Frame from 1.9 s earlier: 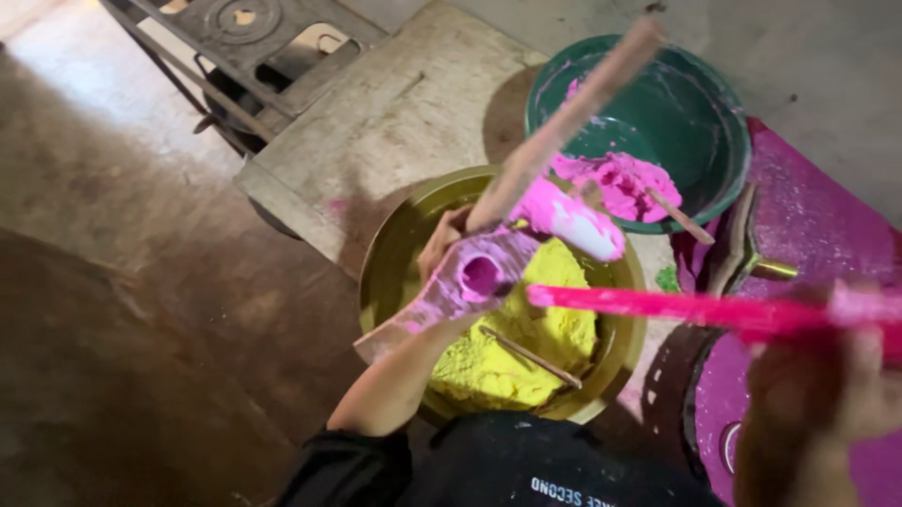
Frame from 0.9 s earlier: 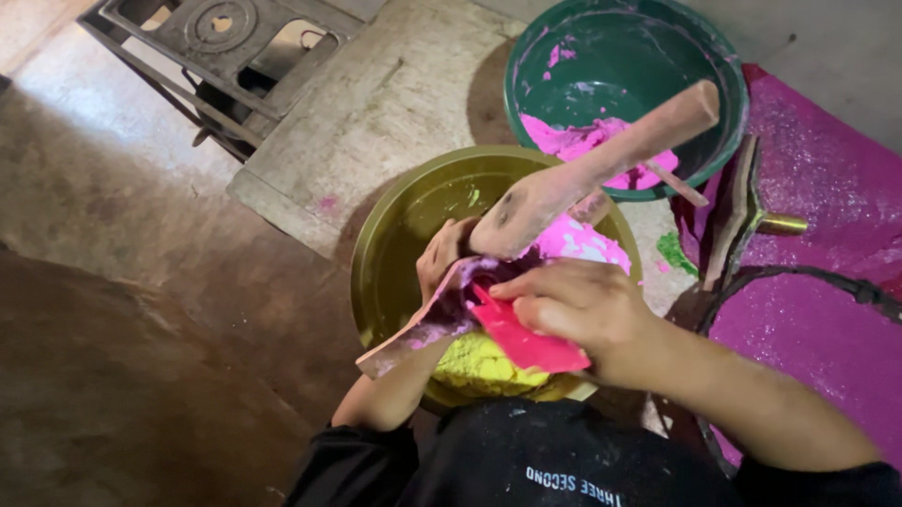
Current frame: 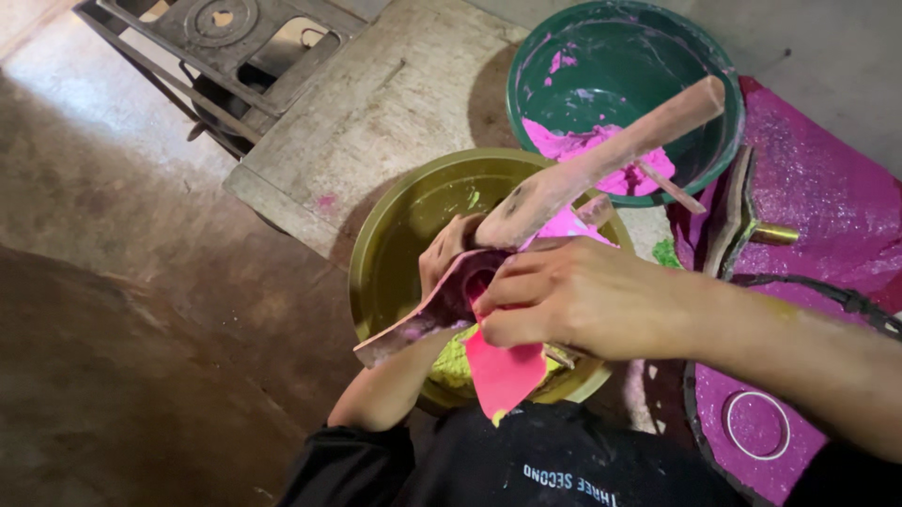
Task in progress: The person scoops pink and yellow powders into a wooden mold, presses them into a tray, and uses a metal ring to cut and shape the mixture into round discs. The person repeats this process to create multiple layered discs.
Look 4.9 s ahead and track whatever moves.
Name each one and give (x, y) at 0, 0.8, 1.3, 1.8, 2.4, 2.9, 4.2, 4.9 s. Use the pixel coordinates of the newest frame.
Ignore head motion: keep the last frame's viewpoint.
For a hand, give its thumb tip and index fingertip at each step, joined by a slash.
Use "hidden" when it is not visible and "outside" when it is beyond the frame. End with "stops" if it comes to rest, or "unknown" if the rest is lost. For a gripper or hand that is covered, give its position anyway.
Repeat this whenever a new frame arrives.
wooden dough press with brass barrel: (500, 256) (493, 255) (484, 261) (479, 277) (491, 261) (434, 255) (496, 66) (503, 70)
red plastic spatula: (500, 352) (696, 374) (721, 300) (709, 298) (766, 230) (692, 217) (697, 244) (697, 244)
wooden scooping stick with pink dough: (669, 187) (669, 187) (669, 187) (669, 187) (669, 187) (669, 187) (655, 62) (672, 61)
left hand: (504, 259)/(492, 226) (487, 247)/(467, 212) (498, 258)/(460, 223) (478, 265)/(452, 236) (481, 254)/(459, 227) (466, 254)/(453, 230) (513, 102)/(512, 104) (527, 97)/(524, 97)
right hand: (527, 346)/(502, 333) (742, 389)/(707, 367) (796, 327)/(784, 302) (776, 310)/(772, 291) (786, 237)/(791, 226) (678, 256)/(654, 231) (657, 132)/(652, 131) (580, 162)/(572, 157)

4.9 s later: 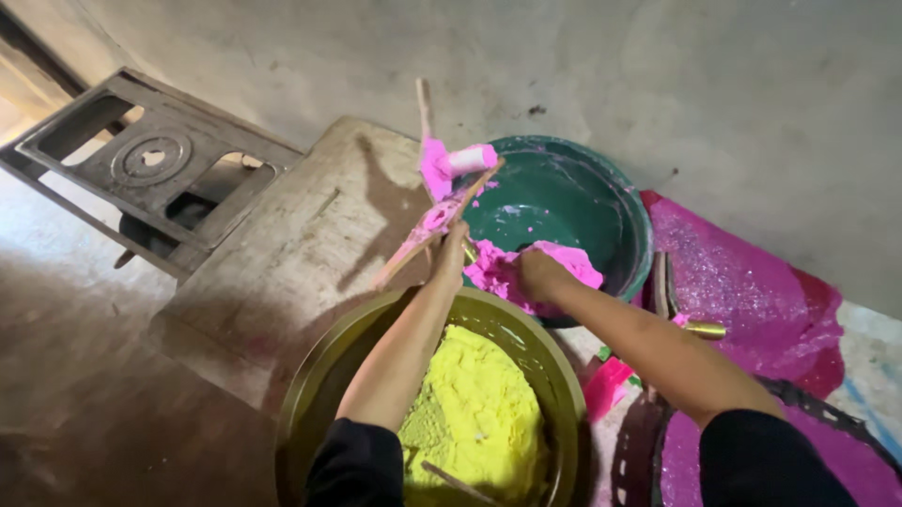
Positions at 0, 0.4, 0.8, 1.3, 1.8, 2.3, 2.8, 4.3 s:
wooden dough press with brass barrel: (441, 197) (398, 180) (477, 328) (461, 378) (466, 399) (467, 416) (416, 364) (516, 394)
wooden scooping stick with pink dough: (582, 256) (590, 267) (518, 419) outside outside outside (467, 449) hidden
left hand: (465, 222)/(464, 220) (407, 216)/(402, 211) (484, 361)/(480, 340) (461, 420)/(464, 389) (461, 430)/(462, 399) (461, 436)/(454, 388) (423, 388)/(402, 358) (501, 485)/(530, 447)
right hand: (522, 282)/(515, 275) (605, 254)/(596, 246) (552, 374)/(555, 354) (579, 490)/(546, 443) (526, 481)/(519, 461) (541, 493)/(533, 470) (512, 458)/(482, 408) (668, 403)/(653, 278)

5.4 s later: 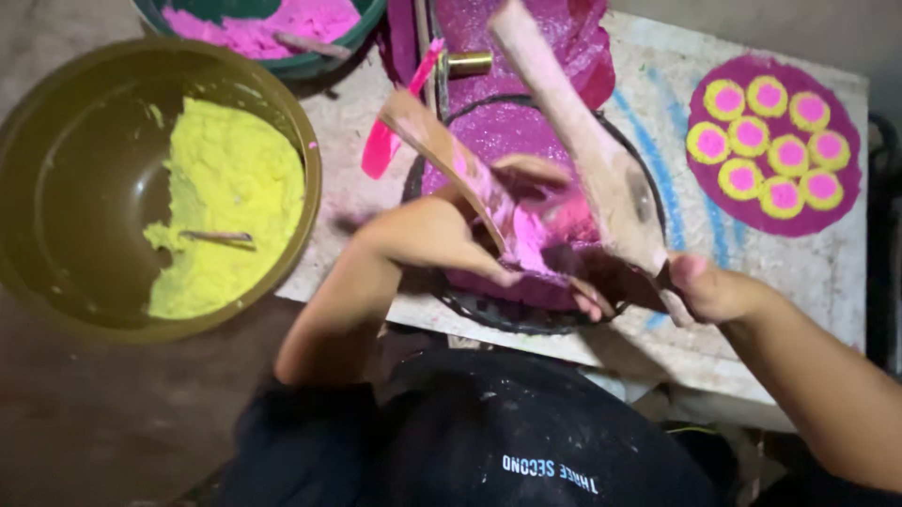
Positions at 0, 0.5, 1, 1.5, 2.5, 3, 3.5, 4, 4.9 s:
wooden dough press with brass barrel: (564, 232) (576, 220) (528, 202) (527, 202) (540, 170) (651, 218) (688, 232) (689, 241) (534, 187)
thin white ring mold: (482, 232) (482, 232) (482, 232) (482, 232) (482, 232) (495, 228) (492, 184) (486, 200) (486, 200)
round black woven tray with purple liner: (543, 211) (543, 211) (543, 211) (543, 211) (543, 211) (543, 211) (543, 211) (551, 200) (557, 192)
left hand: (498, 246)/(529, 192) (447, 177)/(461, 146) (395, 142)/(418, 132) (410, 143)/(424, 140) (450, 127)/(460, 107) (491, 269)/(496, 187) (488, 226)/(476, 144) (459, 224)/(464, 202) (393, 117)/(434, 123)
right hand: (675, 264)/(572, 266) (646, 227)/(613, 275) (579, 209)/(572, 252) (568, 216)/(583, 261) (587, 194)/(573, 199) (694, 283)/(634, 250) (728, 307)/(660, 262) (725, 312)/(662, 270) (574, 199)/(583, 253)

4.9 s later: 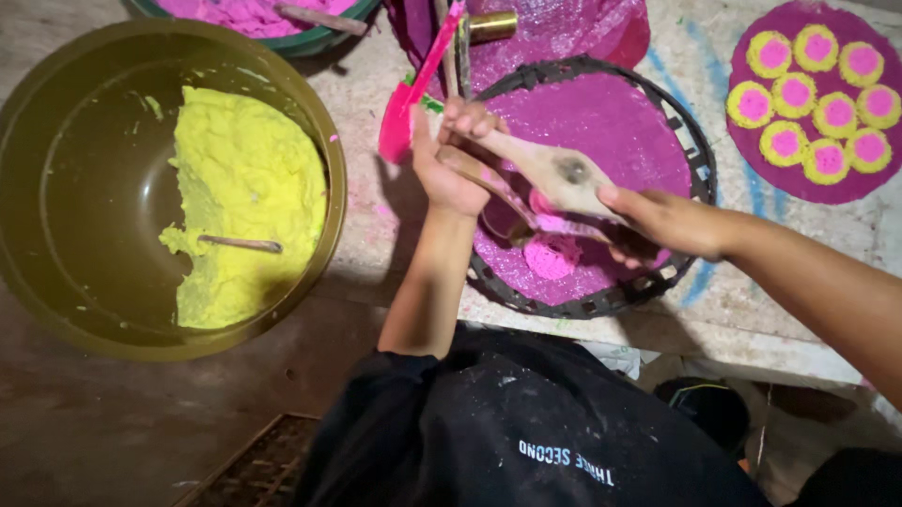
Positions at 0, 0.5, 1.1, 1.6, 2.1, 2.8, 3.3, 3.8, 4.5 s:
wooden dough press with brass barrel: (561, 183) (547, 178) (522, 179) (540, 151) (670, 196) (765, 237) (711, 224) (545, 167) (539, 150)
thin white ring mold: (507, 218) (507, 218) (507, 218) (507, 218) (516, 215) (510, 163) (506, 195) stops
left hand: (407, 108)/(453, 115) (409, 114)/(441, 130) (391, 101)/(423, 122) (426, 89)/(463, 91) (512, 246)/(507, 162) (477, 201)/(488, 174) (495, 228)/(504, 217) (431, 86)/(453, 109) (439, 83)/(448, 107)
right hand: (604, 195)/(609, 249) (579, 187)/(598, 222) (555, 196)/(567, 225) (577, 178)/(585, 181) (706, 258)/(640, 243) (782, 311)/(712, 269) (733, 292)/(671, 265) (589, 178)/(588, 218) (577, 160)/(587, 179)

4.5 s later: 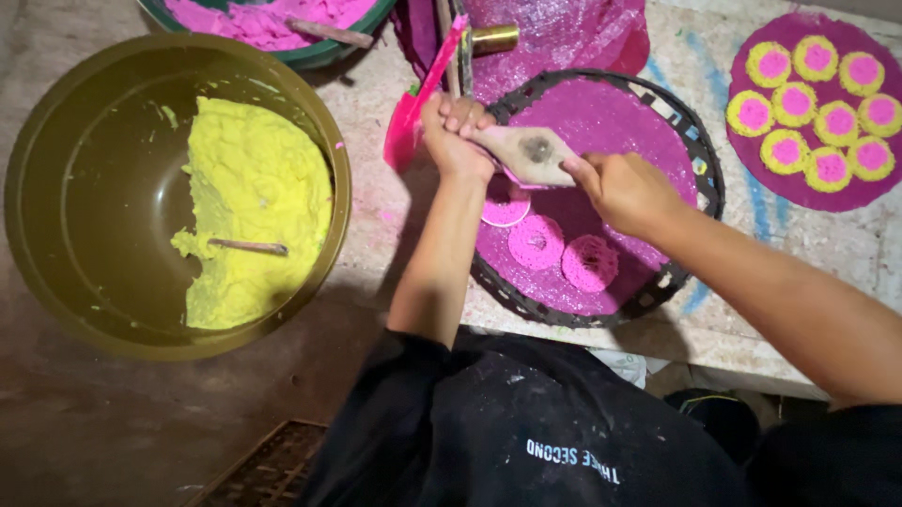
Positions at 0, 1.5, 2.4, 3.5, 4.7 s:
wooden dough press with brass barrel: (531, 155) (592, 493) (365, 252) (24, 123) (412, 223)
wooden scooping stick with pink dough: (330, 32) (330, 32) (330, 32) outside (444, 242)
left hand: (434, 94)/(443, 116) (578, 473)/(570, 440) (332, 308)/(363, 289) (85, 147)/(82, 128) (428, 229)/(426, 182)
right hand: (568, 163)/(580, 182) (704, 502)/(699, 465) (405, 285)/(377, 293) outside (494, 283)/(478, 253)

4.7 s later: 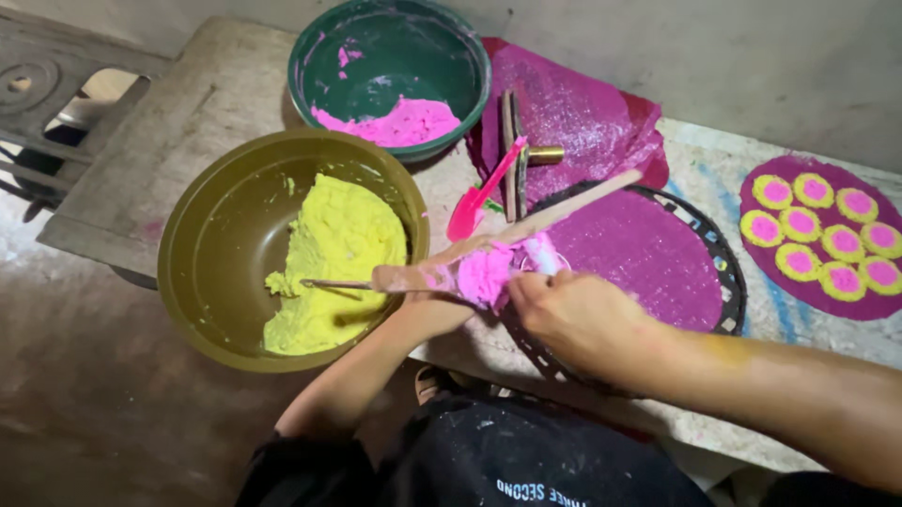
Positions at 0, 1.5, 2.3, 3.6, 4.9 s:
wooden dough press with brass barrel: (486, 265) (440, 181) (358, 221) (629, 295) (582, 265)
wooden scooping stick with pink dough: (510, 282) (505, 267) hidden (455, 133) (455, 133)
left hand: (500, 269)/(499, 236) (455, 182)/(420, 127) (390, 265)/(394, 251) (525, 195)/(601, 156) (508, 178)/(525, 180)
right hand: (554, 310)/(541, 286) (523, 276)/(514, 248) (426, 145)/(420, 86) (715, 324)/(641, 361) (622, 291)/(611, 341)

